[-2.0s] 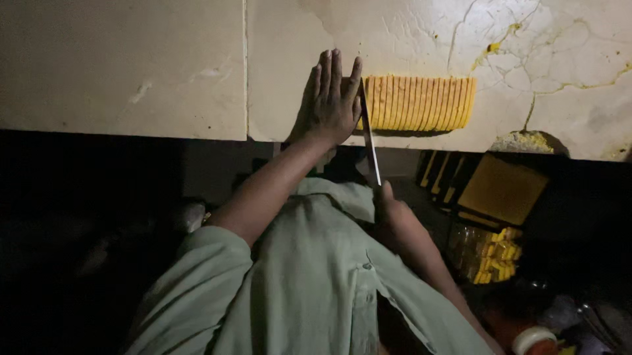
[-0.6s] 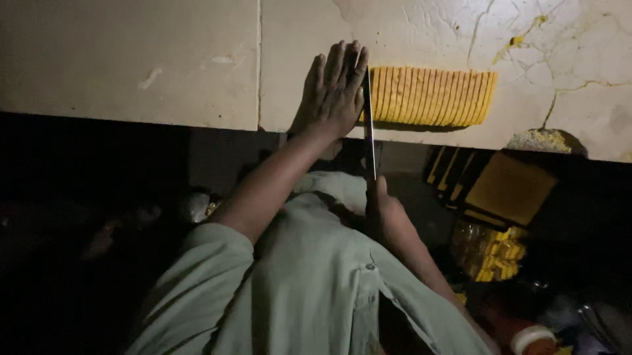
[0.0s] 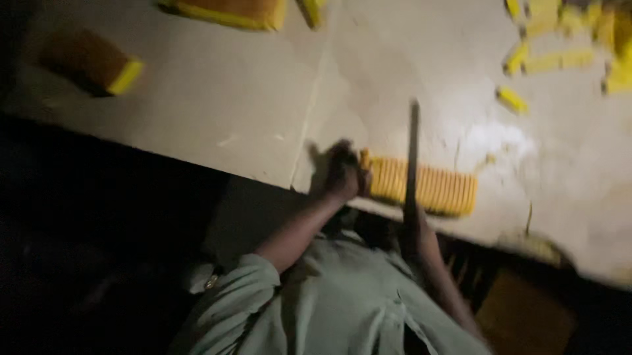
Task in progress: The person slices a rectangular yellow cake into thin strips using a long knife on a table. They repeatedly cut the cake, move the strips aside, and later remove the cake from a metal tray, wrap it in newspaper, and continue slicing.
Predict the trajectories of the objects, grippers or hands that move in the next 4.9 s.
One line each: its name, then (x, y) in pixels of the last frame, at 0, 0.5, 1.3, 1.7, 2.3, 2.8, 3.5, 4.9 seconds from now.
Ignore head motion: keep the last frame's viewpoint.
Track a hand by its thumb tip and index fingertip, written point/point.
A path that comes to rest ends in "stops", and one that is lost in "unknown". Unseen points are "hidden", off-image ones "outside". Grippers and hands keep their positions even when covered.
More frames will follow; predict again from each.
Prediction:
long knife with wooden handle: (413, 168) (472, 144) (400, 103) (306, 42) (369, 139) (508, 114) (441, 58) (611, 191)
sliced yellow cake loaf: (419, 186) (419, 186) (345, 134) (241, 55) (222, 44) (222, 44) hidden hidden
small cake end piece: (364, 161) (359, 118) hidden hidden hidden hidden hidden hidden
left hand: (357, 154)/(352, 142) (363, 131)/(350, 129) (315, 162)/(295, 135) (219, 77)/(184, 59) (358, 156)/(358, 123) (379, 164)/(368, 144) (404, 172)/(387, 150) (495, 230)/(520, 207)
right hand: (400, 232)/(411, 214) (471, 204)/(473, 194) (396, 154)/(398, 147) (311, 88)/(303, 74) (385, 173)/(391, 156) (558, 149)/(550, 140) (475, 77)/(478, 74) (485, 320)/(490, 322)

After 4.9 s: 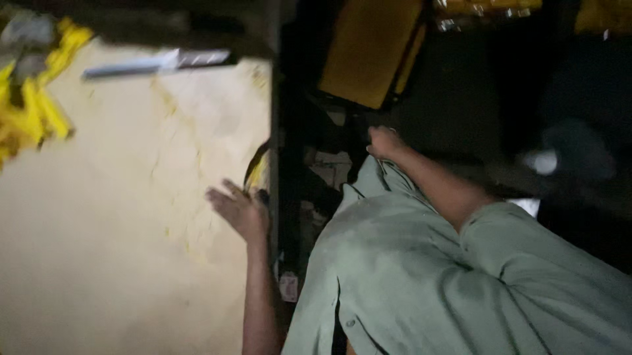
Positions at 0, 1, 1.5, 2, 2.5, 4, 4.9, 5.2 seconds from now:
black metal baking tray: hidden hidden hidden hidden (151, 349) (187, 292) (183, 296) (184, 305)
large yellow cake slab: hidden hidden hidden hidden (125, 331) (188, 293) (185, 296) (185, 305)
dark-handled knife: hidden hidden hidden hidden hidden (153, 235) (92, 169) (79, 226)
left hand: (255, 185)/(219, 177) (224, 169)/(192, 158) (266, 157)/(239, 134) (306, 227)/(298, 199) (179, 330)/(146, 344) (187, 323)/(186, 326) (183, 328)/(184, 330) (189, 327)/(190, 327)
right hand: (364, 147)/(367, 132) (328, 83)/(335, 86) (371, 120)/(387, 124) outside/(378, 326) (321, 145)/(329, 123) (184, 232)/(166, 227) (128, 195)/(131, 194) (103, 242)/(107, 233)

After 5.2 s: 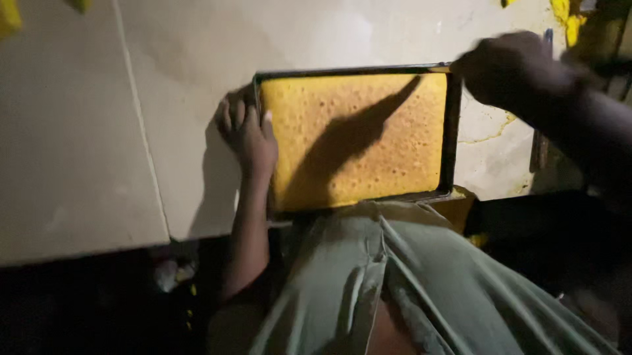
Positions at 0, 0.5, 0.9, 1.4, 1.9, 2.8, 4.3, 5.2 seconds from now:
black metal baking tray: (357, 140) (370, 97) (361, 128) (379, 149) (383, 172) (368, 151) (371, 148) (377, 161)
large yellow cake slab: (355, 140) (368, 97) (361, 128) (375, 149) (380, 172) (364, 150) (360, 144) hidden
dark-handled knife: (513, 69) (456, 119) (448, 211) (428, 212) (465, 234) (279, 157) (536, 112) (622, 171)
left hand: (269, 114)/(256, 108) (271, 82)/(271, 66) (264, 102)/(254, 83) (259, 150)/(243, 138) (264, 151)/(257, 148) (241, 116)/(240, 103) (247, 102)/(241, 76) (224, 213)/(212, 194)
right hand: (475, 79)/(470, 74) (451, 136)/(455, 113) (463, 238)/(460, 224) (355, 213)/(332, 198) (377, 248)/(371, 224) (299, 190)/(291, 149) (529, 136)/(539, 115) (476, 156)/(474, 141)

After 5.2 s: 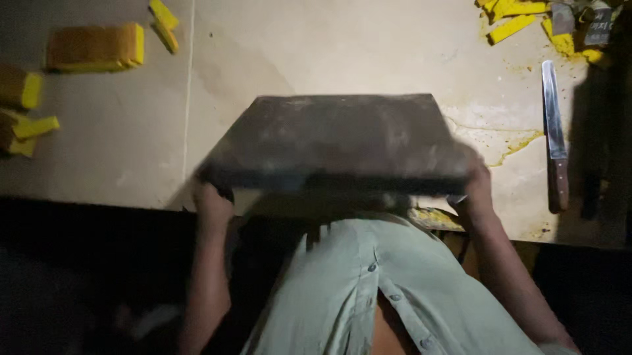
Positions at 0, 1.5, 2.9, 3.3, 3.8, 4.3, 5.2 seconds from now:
black metal baking tray: (338, 146) (342, 86) hidden hidden hidden hidden hidden
newspaper cake liner: hidden hidden (325, 133) (328, 131) (328, 139) (344, 147) (333, 134)
left hand: (225, 179)/(220, 163) (241, 124)/(232, 82) (363, 216)/(368, 195) (277, 194)/(260, 175) (242, 128)/(274, 140) (290, 39)/(292, 32) (250, 126)/(251, 127)
right hand: (453, 163)/(450, 149) (493, 131)/(494, 105) outside (405, 198)/(401, 194) (394, 91)/(396, 77) (314, 117)/(308, 107) (408, 155)/(421, 152)

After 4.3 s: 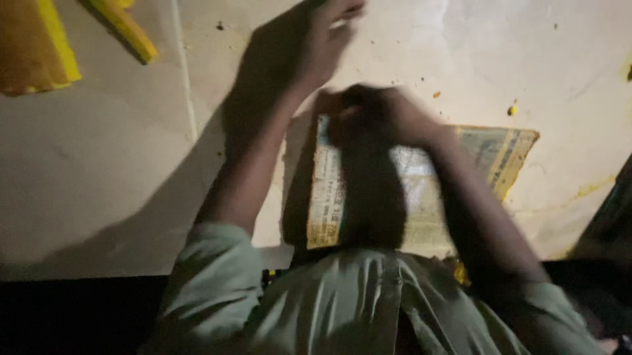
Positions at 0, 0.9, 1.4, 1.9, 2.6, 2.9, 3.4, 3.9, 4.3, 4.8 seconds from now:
newspaper cake liner: (415, 185) (410, 178) (421, 178) (417, 175) (405, 149) (445, 181) (464, 163) (425, 149) (436, 142) outside
left hand: (360, 15)/outside (291, 164)/(291, 163) (415, 234)/(430, 229) (304, 166)/(295, 165) (301, 134)/(298, 145) (407, 123)/(399, 134) (463, 169)/(472, 152) (478, 184)/(479, 175) (482, 109)/(478, 106) outside
right hand: (368, 127)/(355, 107) (466, 168)/(479, 161) (450, 230)/(455, 206) (614, 153)/outside (479, 194)/(501, 177) (486, 190)/(514, 175) outside (582, 133)/(603, 115) (529, 159)/(557, 143) (539, 163)/(548, 157)

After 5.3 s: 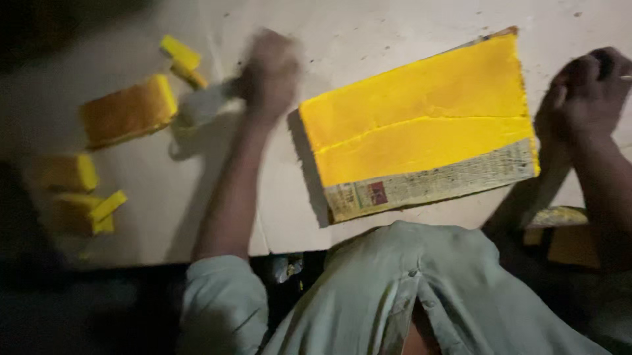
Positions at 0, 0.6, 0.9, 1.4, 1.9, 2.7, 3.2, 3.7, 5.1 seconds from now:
newspaper cake liner: (212, 102) (329, 78) (342, 79) (392, 73) (396, 63) hidden hidden hidden hidden
torn newspaper strip: (430, 184) (430, 184) (430, 184) (430, 184) (430, 184) (430, 184) (430, 184) (430, 184) (506, 276)
left hand: (290, 59)/(290, 46) (426, 63)/(425, 64) (434, 72)/(437, 71) (460, 79)/(458, 78) (454, 82)/(450, 87) unknown
right hand: (569, 100)/(577, 86) (563, 100)/(578, 77) (566, 91)/(575, 77) (556, 85)/(576, 69) (542, 95)/(567, 70) (494, 91)/(482, 88) (478, 87)/(474, 87) (563, 97)/(567, 86) (566, 205)/(560, 203)

